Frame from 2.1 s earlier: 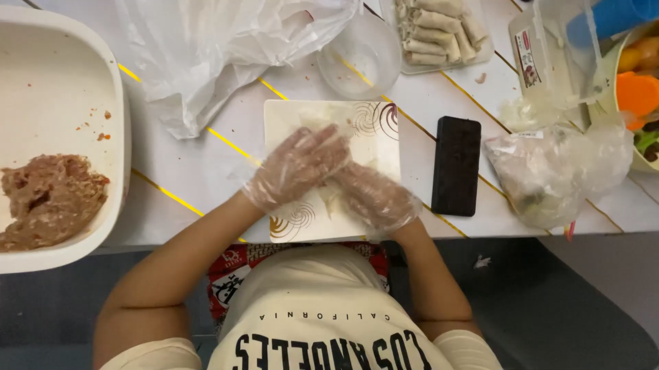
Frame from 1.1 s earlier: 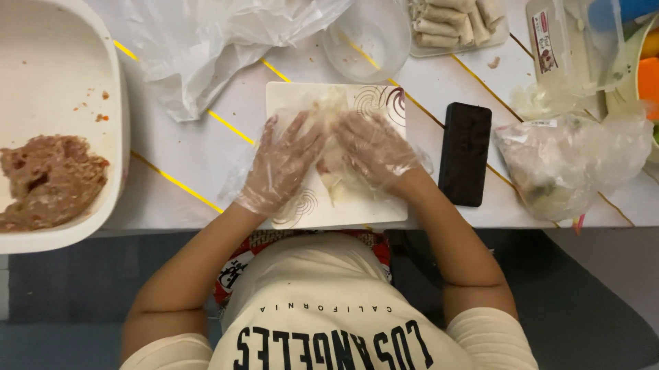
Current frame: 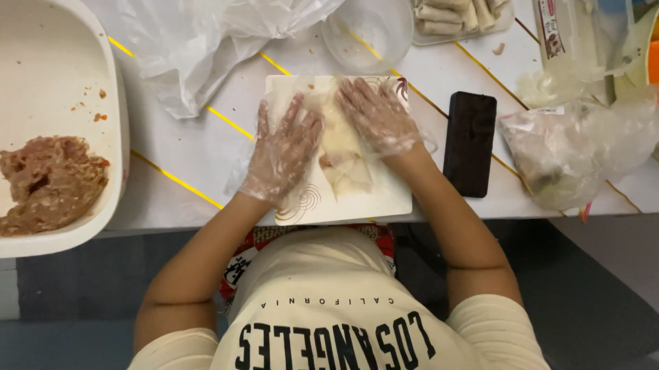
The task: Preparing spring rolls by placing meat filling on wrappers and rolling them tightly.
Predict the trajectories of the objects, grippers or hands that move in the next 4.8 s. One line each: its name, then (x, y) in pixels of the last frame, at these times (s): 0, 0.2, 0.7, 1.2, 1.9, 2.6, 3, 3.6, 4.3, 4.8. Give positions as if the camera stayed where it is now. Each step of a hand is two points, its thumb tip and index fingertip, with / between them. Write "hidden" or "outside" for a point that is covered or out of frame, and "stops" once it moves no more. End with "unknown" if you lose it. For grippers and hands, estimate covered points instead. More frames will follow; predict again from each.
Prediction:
torn spring roll wrapper: (342, 146) (338, 145) (333, 144) (332, 137) (330, 135) (330, 132) (331, 132) (330, 130) stops
left hand: (315, 149)/(324, 125) (314, 161)/(327, 147) (318, 178)/(328, 170) (337, 198)/(337, 199) (331, 188)/(326, 174) (326, 161)/(320, 158) (329, 160)/(323, 146) (326, 161)/(322, 163) (325, 163)/(322, 162) (328, 160)/(321, 143)
right hand: (352, 132)/(331, 105) (356, 158)/(338, 136) (360, 179)/(345, 166) (358, 184)/(346, 176) (359, 176)/(349, 168) (348, 156)/(347, 143) (348, 148)/(353, 141) (341, 164)/(337, 156) (338, 166)/(334, 153) (340, 158)/(336, 150)

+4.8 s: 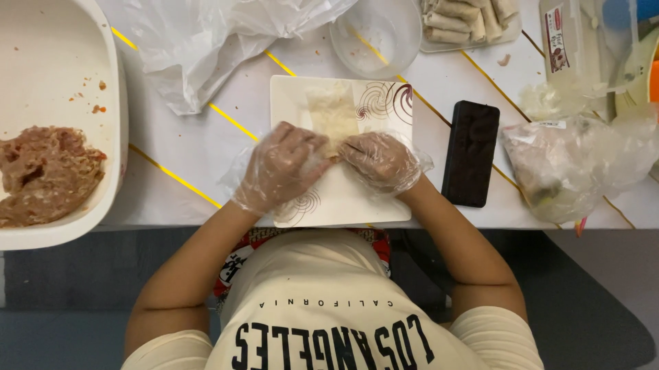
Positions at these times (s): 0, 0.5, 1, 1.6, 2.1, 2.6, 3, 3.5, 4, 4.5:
torn spring roll wrapper: (334, 125) (333, 133) (339, 143) (337, 136) (336, 134) (349, 140) (342, 135) (344, 139) (340, 130) (338, 140)
left hand: (333, 158)/(327, 142) (309, 146)/(314, 133) (302, 144)/(308, 133) (346, 188)/(336, 184) (347, 173)/(339, 186) (340, 180)/(334, 183) (349, 163)/(342, 181) (324, 174)/(321, 175) (322, 202)/(316, 198) (311, 182)/(304, 171)
right hand: (345, 157)/(341, 148) (346, 147)/(343, 130) (356, 191)/(359, 195) (354, 169)/(354, 166) (355, 160)/(353, 155) (404, 156)/(404, 137) (368, 155)/(358, 137) (370, 148)/(365, 142) (320, 173)/(304, 147) (382, 122)/(388, 109)

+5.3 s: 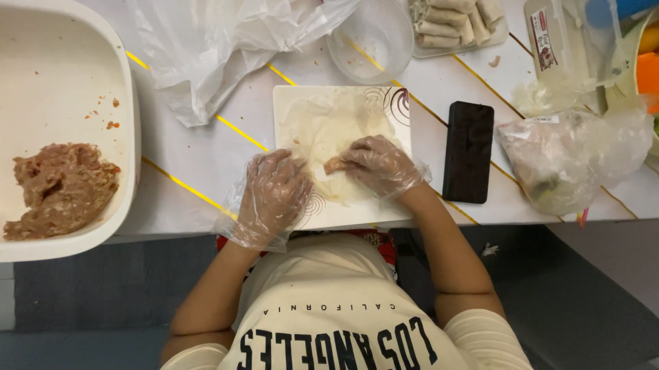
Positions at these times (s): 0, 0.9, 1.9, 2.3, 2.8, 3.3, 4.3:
torn spring roll wrapper: (334, 142) (334, 142) (334, 142) (334, 142) (339, 142) (361, 141) (329, 148)
small log of meat filling: (341, 164) (342, 178) (350, 175) (414, 143) (434, 151) stops
left hand: (309, 180)/(303, 181) (316, 180)/(322, 167) (318, 181)/(321, 168) (301, 179)/(304, 166) (315, 160)/(307, 163) (366, 158)/(372, 142) (316, 172)/(317, 160)
right hand: (343, 170)/(341, 157) (345, 178)/(344, 170) (351, 181)/(347, 175) (409, 147)/(415, 135) (436, 148)/(437, 140) (438, 152)/(439, 141) (439, 153)/(440, 141)

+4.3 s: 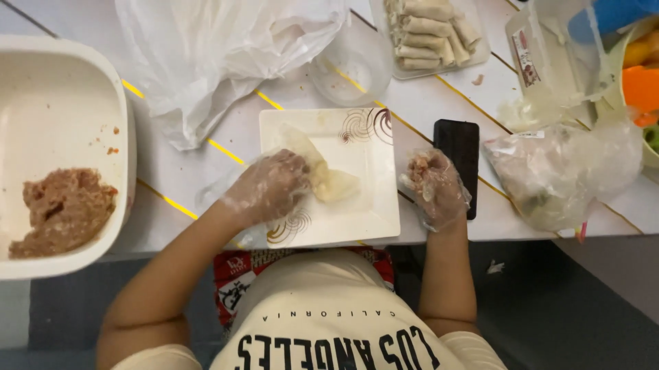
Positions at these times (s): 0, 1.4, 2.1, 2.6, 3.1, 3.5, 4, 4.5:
torn spring roll wrapper: (317, 171) (464, 23) (485, 89) (496, 122) stops
small log of meat filling: (419, 168) (408, 185) (410, 188) (384, 161) (344, 169) stops
white plastic bag: (224, 53) (224, 53) (224, 53) (228, 18) (181, 13) (196, 10) (183, 8) (184, 2)
left hand: (304, 194)/(305, 182) outside/(471, 22) (550, 143)/(585, 56) (234, 86)/(228, 70) outside outside outside outside
right hand: (422, 173)/(423, 161) (426, 190)/(419, 174) (424, 197)/(415, 180) (378, 166)/(378, 156) (264, 105)/(247, 97) (232, 31)/(228, 14) (228, 19)/(228, 11) (211, 11)/(220, 4)

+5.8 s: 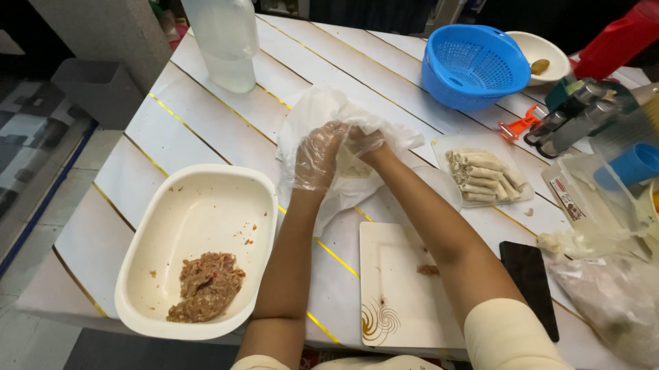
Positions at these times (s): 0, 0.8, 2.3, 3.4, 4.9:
whole spring roll wrapper: (352, 159) (360, 156) (379, 281) (414, 280) (413, 269)
small log of meat filling: (429, 270) (429, 270) (429, 268) (512, 294) (419, 280)
white plastic bag: (338, 149) (339, 150) (363, 191) stops
left hand: (339, 140)/(345, 131) (338, 137)/(345, 129) (389, 242)/(381, 237) (387, 246)/(383, 236) (395, 283)/(395, 280)
right hand: (344, 136)/(353, 130) (379, 151)/(375, 147) (423, 282)/(416, 269) (521, 290)/(515, 275) (433, 287)/(428, 266)

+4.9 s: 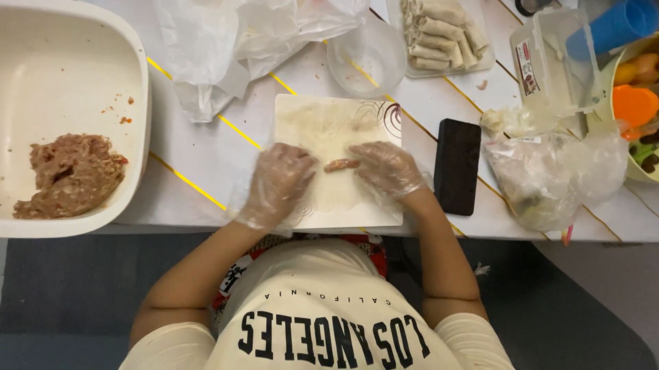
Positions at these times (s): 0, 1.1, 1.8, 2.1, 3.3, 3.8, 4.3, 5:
left hand: (314, 168)/(313, 166) (339, 172)/(331, 176) (325, 182)/(319, 187) (304, 167)/(302, 161) (327, 178)/(324, 173) (322, 177)/(315, 172) (290, 129)/(283, 127) (301, 112)/(296, 102)
right hand: (358, 171)/(353, 149) (351, 175)/(347, 164) (352, 176)/(349, 167) (378, 160)/(375, 144) (343, 171)/(342, 156) (366, 159)/(366, 137) (351, 125)/(354, 123) (369, 115)/(369, 101)

